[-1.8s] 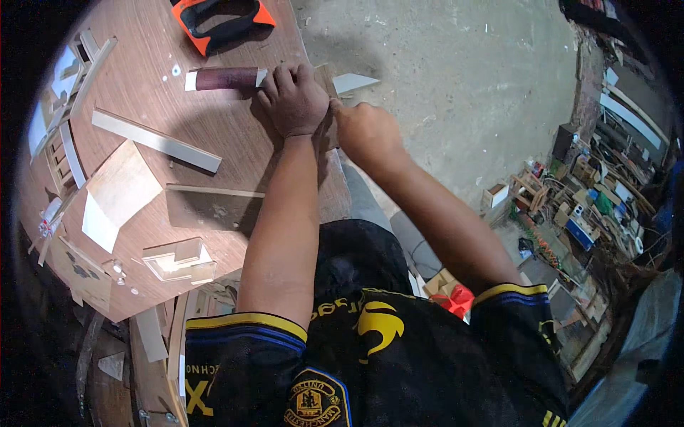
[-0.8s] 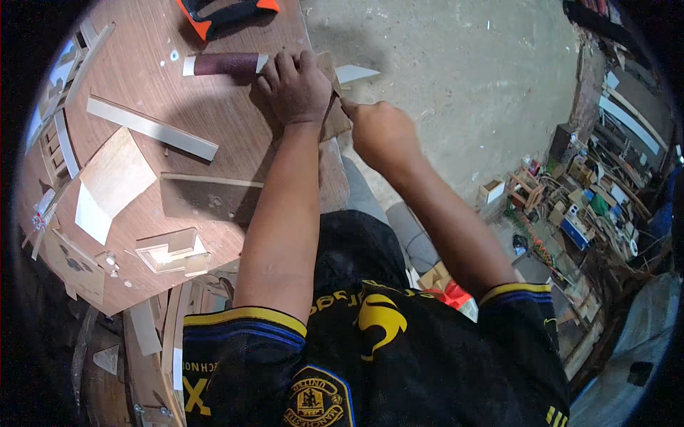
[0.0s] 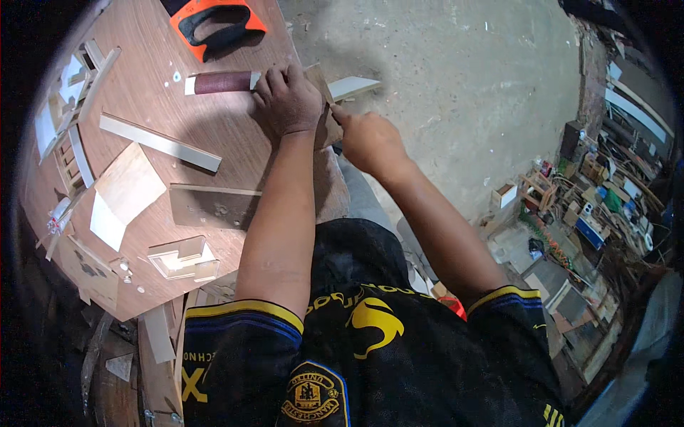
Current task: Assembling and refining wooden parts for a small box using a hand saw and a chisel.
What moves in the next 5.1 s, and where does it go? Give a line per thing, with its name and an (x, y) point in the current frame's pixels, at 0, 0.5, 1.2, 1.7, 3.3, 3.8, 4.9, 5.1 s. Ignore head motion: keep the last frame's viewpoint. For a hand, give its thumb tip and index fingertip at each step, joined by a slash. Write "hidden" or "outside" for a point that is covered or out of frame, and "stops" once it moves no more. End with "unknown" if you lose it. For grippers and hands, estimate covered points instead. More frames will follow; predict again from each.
small rectangular plywood panel: (322, 104) (316, 107) (309, 100) (308, 113) (319, 115) (321, 118) stops
narrow saw with black handle: (330, 104) (332, 119) (332, 119) (332, 119) (328, 106) stops
left hand: (299, 75)/(296, 71) (294, 75)/(294, 68) (288, 75)/(289, 67) (297, 86)/(294, 78) (304, 76)/(294, 75) (307, 73)/(297, 73) (338, 78)/(327, 83) (339, 82)/(328, 85)
right hand: (353, 130)/(338, 112) (385, 135)/(385, 108) (413, 216)/(409, 211) (432, 209)/(428, 203) (336, 125)/(338, 126) (342, 134)/(343, 135) (341, 121)/(345, 123) (345, 122)/(348, 127)

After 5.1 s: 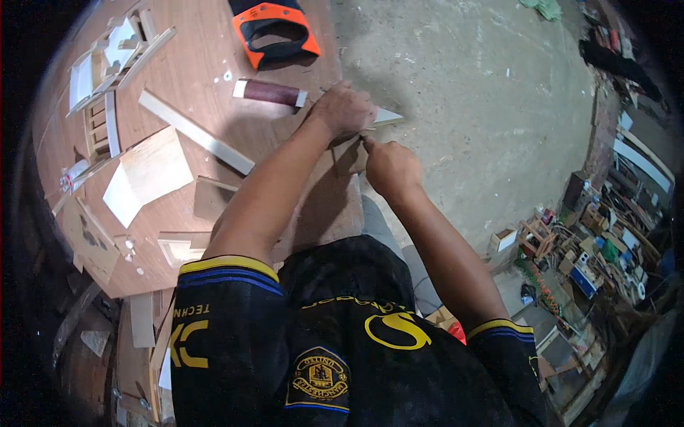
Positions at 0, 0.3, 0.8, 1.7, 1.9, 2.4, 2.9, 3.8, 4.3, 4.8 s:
small rectangular plywood panel: (349, 147) (350, 149) (351, 151) (353, 142) (352, 141) (354, 139) (353, 124) (354, 115) (349, 108) (349, 105)
narrow saw with black handle: (363, 137) (364, 139) (366, 142) (359, 138) (357, 137) (362, 142) (360, 123) (359, 110) stops
left hand: (372, 114)/(362, 115) (373, 115)/(362, 115) (375, 115)/(362, 116) (351, 124)/(346, 97) (348, 123)/(341, 94) (346, 124)/(340, 95) (348, 109)/(340, 81) (343, 90)/(335, 64) stops
right hand: (374, 153)/(375, 157) (375, 155)/(372, 152) (383, 169)/(370, 144) (368, 165)/(364, 146) (369, 164)/(364, 147) (374, 164)/(365, 149) (378, 150)/(369, 138) (379, 136)/(371, 125) (378, 140)/(367, 125) (375, 126)/(370, 123)

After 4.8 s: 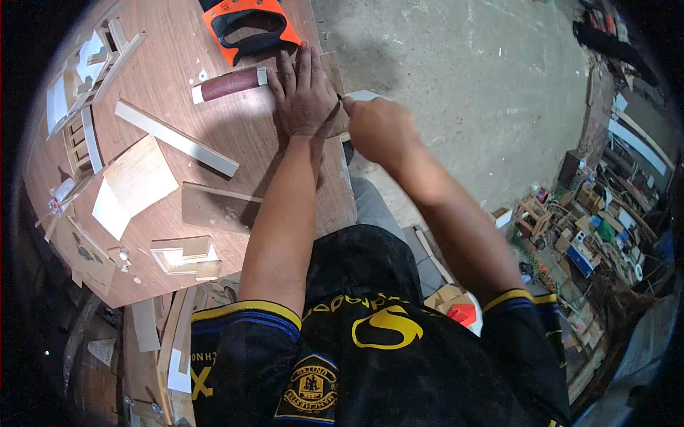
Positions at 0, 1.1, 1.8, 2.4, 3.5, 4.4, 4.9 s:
right hand: (363, 117)/(358, 113) (362, 115)/(357, 115) (368, 112)/(361, 111) (371, 119)/(363, 118) (367, 128)/(352, 116) (367, 135)/(352, 114) (369, 139)/(354, 117)

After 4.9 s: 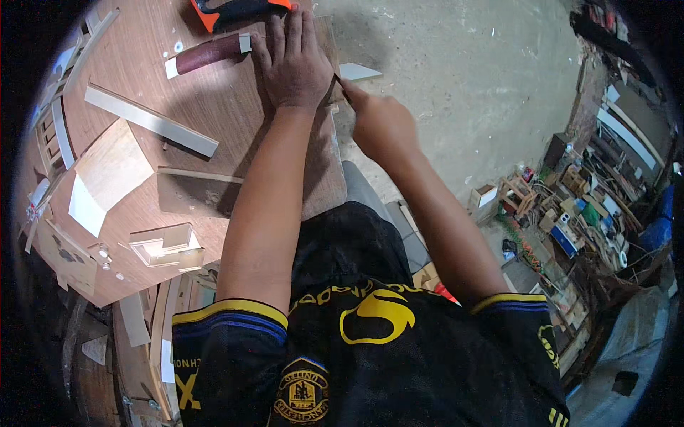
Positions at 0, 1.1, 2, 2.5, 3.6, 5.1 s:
narrow saw with black handle: (338, 78) (339, 85) (341, 80) (342, 85) (343, 87) (344, 96)
left hand: (314, 44)/(307, 15) (314, 42)/(307, 12) (315, 44)/(308, 13) (317, 48)/(310, 17) (318, 43)/(309, 12) (325, 50)/(323, 21)
right hand: (364, 111)/(346, 88) (367, 123)/(353, 106) (372, 122)/(352, 99) (367, 127)/(348, 103) (369, 131)/(352, 103) (367, 134)/(353, 104)

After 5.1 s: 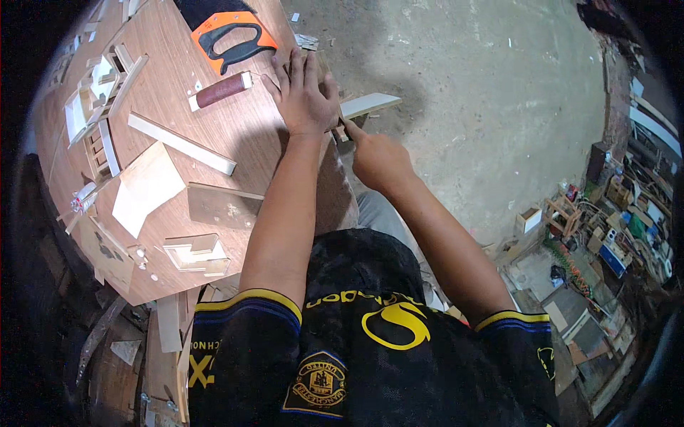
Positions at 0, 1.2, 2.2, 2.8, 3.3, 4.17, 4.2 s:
small rectangular plywood panel: (326, 88) (333, 91) (333, 91) (328, 101) (300, 100) (302, 221) (301, 233)
narrow saw with black handle: (341, 117) (347, 125) (344, 120) (347, 125) (489, 225) (509, 139) (506, 128)
left hand: (320, 79)/(313, 54) (324, 72)/(321, 53) (321, 68)/(317, 50) (314, 71)/(302, 50) (295, 80)/(280, 62) (299, 230)/(298, 213) (298, 243)/(296, 226)
right hand: (365, 150)/(352, 124) (378, 162)/(361, 133) (369, 153)/(353, 122) (368, 165)/(357, 145) (482, 237)/(480, 234) (506, 144)/(502, 140) (502, 136)/(499, 130)

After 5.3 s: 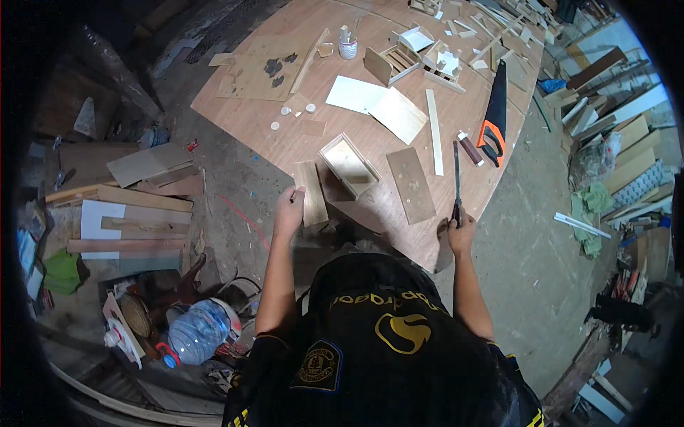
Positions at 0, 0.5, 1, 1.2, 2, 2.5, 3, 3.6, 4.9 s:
small rectangular plywood panel: (310, 193) (322, 180) (325, 173) (322, 167) (337, 147) (381, 181) (381, 194) (376, 200) (377, 189)
left hand: (303, 190)/(301, 196) (315, 172)/(311, 176) (318, 170)/(315, 174) (316, 162)/(317, 167) (328, 149)/(329, 152) (360, 159)/(366, 161) (309, 131)/(314, 135) (293, 129)/(297, 131) (286, 136)/(290, 138)
right hand: (454, 222)/(462, 206) (472, 240)/(473, 227) (494, 234)/(493, 227) (493, 244)/(493, 237) (382, 200)/(384, 189) (376, 205)/(375, 206) (369, 208)/(373, 208) (363, 214)/(374, 209) (353, 206)/(378, 195)

